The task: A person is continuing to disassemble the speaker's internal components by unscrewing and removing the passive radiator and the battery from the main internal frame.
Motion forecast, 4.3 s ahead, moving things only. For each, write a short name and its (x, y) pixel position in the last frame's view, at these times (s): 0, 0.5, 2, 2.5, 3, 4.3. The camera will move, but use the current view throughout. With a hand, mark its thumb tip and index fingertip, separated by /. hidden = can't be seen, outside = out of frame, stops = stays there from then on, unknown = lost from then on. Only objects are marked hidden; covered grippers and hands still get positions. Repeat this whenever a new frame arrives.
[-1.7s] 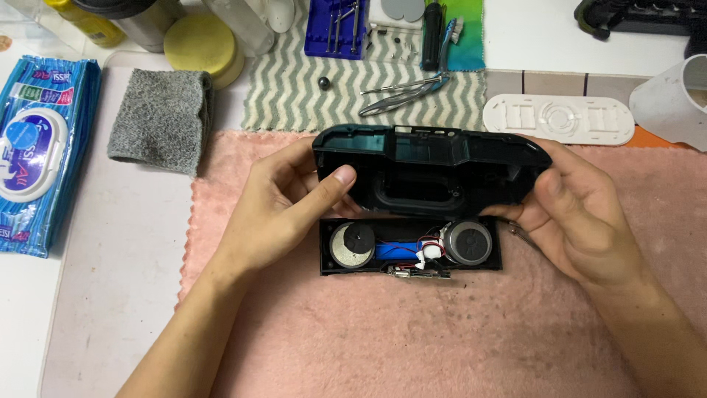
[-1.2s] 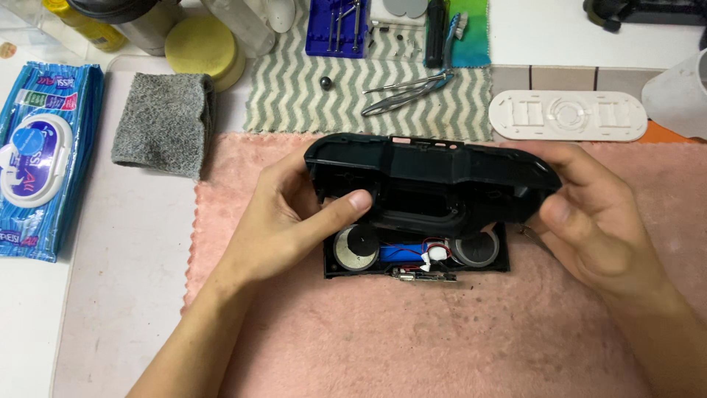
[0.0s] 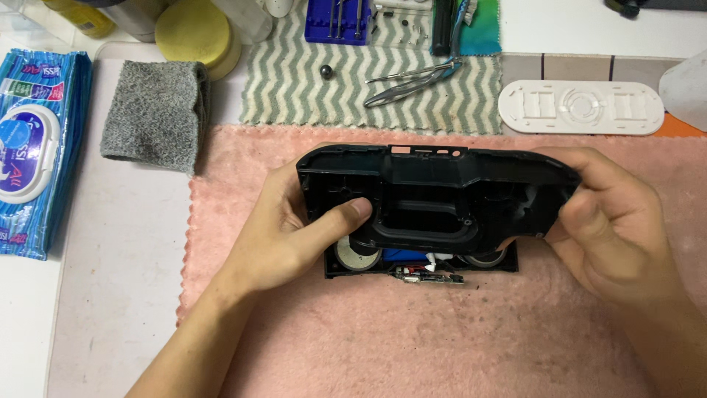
black speaker housing with passive radiator: (436, 199) (436, 197) (455, 199) (455, 207) (395, 191) (303, 184)
left hand: (364, 207)/(372, 180) (353, 214)/(378, 149) (378, 215)/(376, 137) (387, 240)/(377, 133) (345, 198)/(309, 90) (266, 139)/(352, 146)
right hand: (577, 206)/(527, 167) (572, 186)/(521, 150) (560, 163)/(515, 236) (571, 167)/(515, 229) (537, 223)/(496, 216) (581, 263)/(566, 267)

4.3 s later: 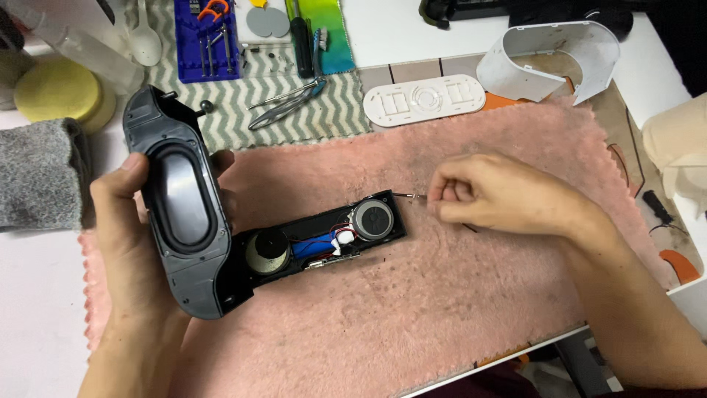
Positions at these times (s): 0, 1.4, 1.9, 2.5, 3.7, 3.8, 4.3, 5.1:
black speaker housing with passive radiator: (186, 203) (242, 225) (241, 220) (243, 222) (254, 222) (253, 220) (254, 225) (260, 233)
silver precision screwdriver: (460, 219) (322, 206) (322, 197) (305, 190) (301, 184) (291, 184) (284, 192) (339, 181)
left hand: (132, 167)/(231, 162) (250, 208)/(231, 157) (250, 206)/(227, 163) (263, 210)/(236, 165) (260, 204)/(244, 170) (260, 203)/(244, 169) (266, 208)/(248, 166) (242, 207)/(262, 178)
right hand: (446, 216)/(439, 223) (318, 217)/(339, 209) (319, 201)/(327, 187) (314, 199)/(383, 214) (281, 220)/(267, 175) (280, 198)/(274, 187) (284, 200)/(328, 213) (315, 180)/(326, 191)

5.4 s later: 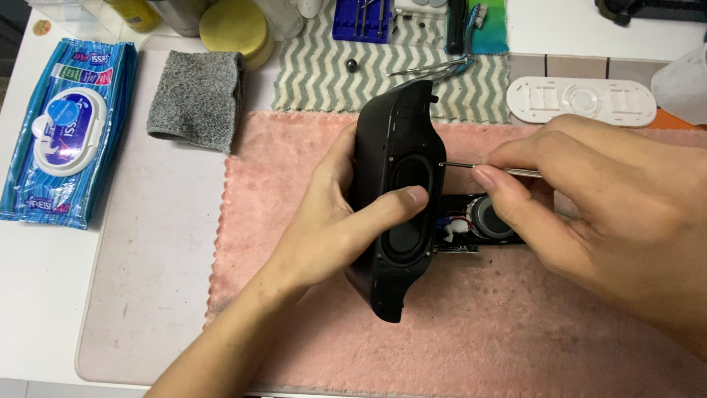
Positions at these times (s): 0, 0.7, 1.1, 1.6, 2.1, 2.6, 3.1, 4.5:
black speaker housing with passive radiator: (397, 201) (396, 206) (396, 210) (397, 209) (395, 213) (340, 183) (350, 166) (369, 190)
silver precision screwdriver: (517, 171) (498, 177) (504, 174) (502, 176) (521, 187) (538, 155) (508, 164) (497, 165)
left hand: (419, 195)/(408, 146) (404, 167)/(412, 153) (409, 171)/(416, 161) (405, 167)/(416, 156) (396, 171)/(418, 157) (317, 106)/(416, 111) (306, 109)/(392, 118) (332, 120)/(434, 135)
right hand: (485, 166)/(493, 174) (477, 178)/(482, 175) (470, 164)/(505, 183) (480, 192)/(477, 175) (514, 198)/(508, 179) (531, 166)/(527, 152) (505, 174)/(503, 166) (491, 176)/(491, 166)

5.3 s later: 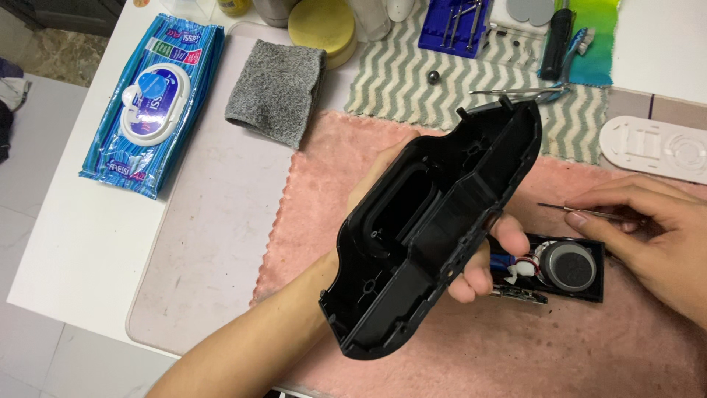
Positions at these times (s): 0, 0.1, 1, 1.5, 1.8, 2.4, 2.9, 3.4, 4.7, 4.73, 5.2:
black speaker housing with passive radiator: (433, 227) (433, 235) (443, 237) (453, 236) (463, 238) (464, 233) (468, 245) (468, 229) (407, 167) (407, 166) (406, 188)
silver precision screwdriver: (594, 213) (593, 213) (645, 258) (645, 258) (645, 258) hidden hidden hidden (617, 224) (617, 225) (641, 221)
left hand: (420, 143)/(517, 191) (417, 142)/(523, 199) (404, 144)/(439, 210) (420, 145)/(444, 166) (436, 159)/(464, 164) (504, 218)/(473, 161) (506, 225)/(490, 182) (506, 221)/(484, 136) (380, 96)/(480, 115) (379, 96)/(472, 114) (386, 105)/(468, 136)
right hand: (574, 221)/(573, 207) (572, 222)/(570, 207) (469, 273)/(436, 261) (480, 254)/(456, 254) (467, 262)/(460, 252) (477, 258)/(483, 233) (491, 279)/(485, 212) (491, 271)/(489, 221) (618, 238)/(615, 225) (617, 238)/(617, 228) (648, 251)/(640, 243)

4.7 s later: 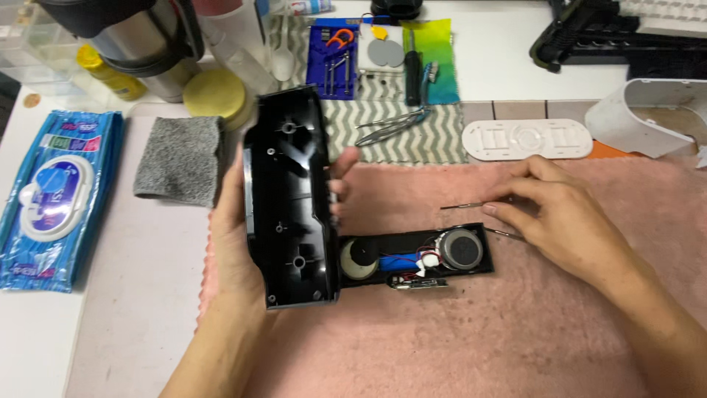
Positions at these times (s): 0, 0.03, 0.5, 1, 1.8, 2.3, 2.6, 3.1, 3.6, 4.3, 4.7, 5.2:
black speaker housing with passive radiator: (291, 199) (290, 199) (289, 217) (228, 302) (417, 358) (453, 328) (441, 327) (434, 318) (437, 313) (432, 319) stops
speaker frame with drivers and blue battery: (407, 256) (407, 256) (407, 256) (408, 257) (359, 215) stops
silver precision screwdriver: (481, 205) (481, 205) (489, 198) (482, 201) (482, 201) (484, 204) (505, 215) (506, 298) (518, 322) (486, 326) (486, 326) (481, 335)
left hand: (248, 149)/(340, 146) (247, 149)/(334, 147) (249, 156)/(332, 165) (191, 228)/(276, 236) (408, 374)/(427, 343) (452, 354)/(369, 285) (441, 365)/(368, 284) (434, 349)/(403, 293) (441, 344)/(407, 287) (459, 357)/(420, 287) stops
right hand: (492, 215)/(488, 205) (491, 215)/(490, 207) (509, 220)/(504, 215) (460, 287)/(445, 235) (467, 225)/(455, 192) (509, 213)/(514, 209) (531, 212)/(536, 199) (498, 291)/(525, 282) (521, 331)/(547, 318) (504, 343)/(548, 337) (517, 362)/(525, 358) (514, 358)/(496, 348)

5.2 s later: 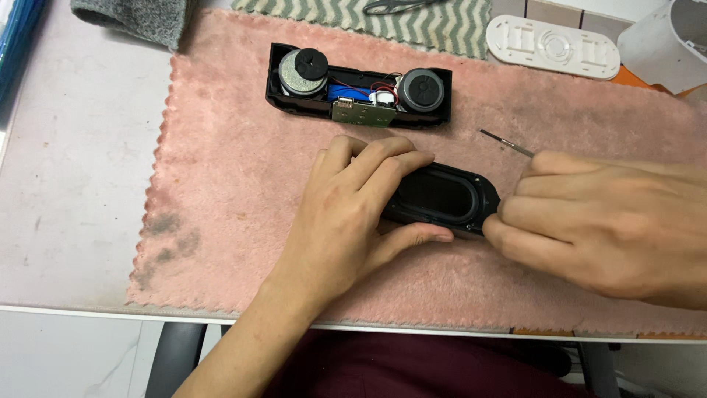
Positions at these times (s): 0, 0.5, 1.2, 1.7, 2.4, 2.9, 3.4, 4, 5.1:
black speaker housing with passive radiator: (429, 199) (435, 194) (441, 184) (440, 186) (431, 192) stops
silver precision screwdriver: (477, 229) (539, 87) (517, 106) (517, 106) (517, 106) (517, 106) (529, 117) outside outside
silver precision screwdriver: (517, 147) (517, 147) (520, 141) (522, 138) outside (485, 49) (480, 71) stops
left hand: (454, 242)/(426, 160) (459, 236)/(430, 160) (462, 227)/(433, 151) (462, 230)/(435, 152) (456, 229)/(431, 155) (449, 226)/(428, 154) (454, 231)/(433, 155) (439, 220)/(424, 158) (442, 218)/(425, 160)
right hand: (515, 244)/(494, 237) (547, 93)/(535, 71) (533, 166)/(530, 154) (537, 158)/(537, 157) (499, 35)/outside (497, 75)/(479, 61) (546, 133)/(534, 142) outside outside

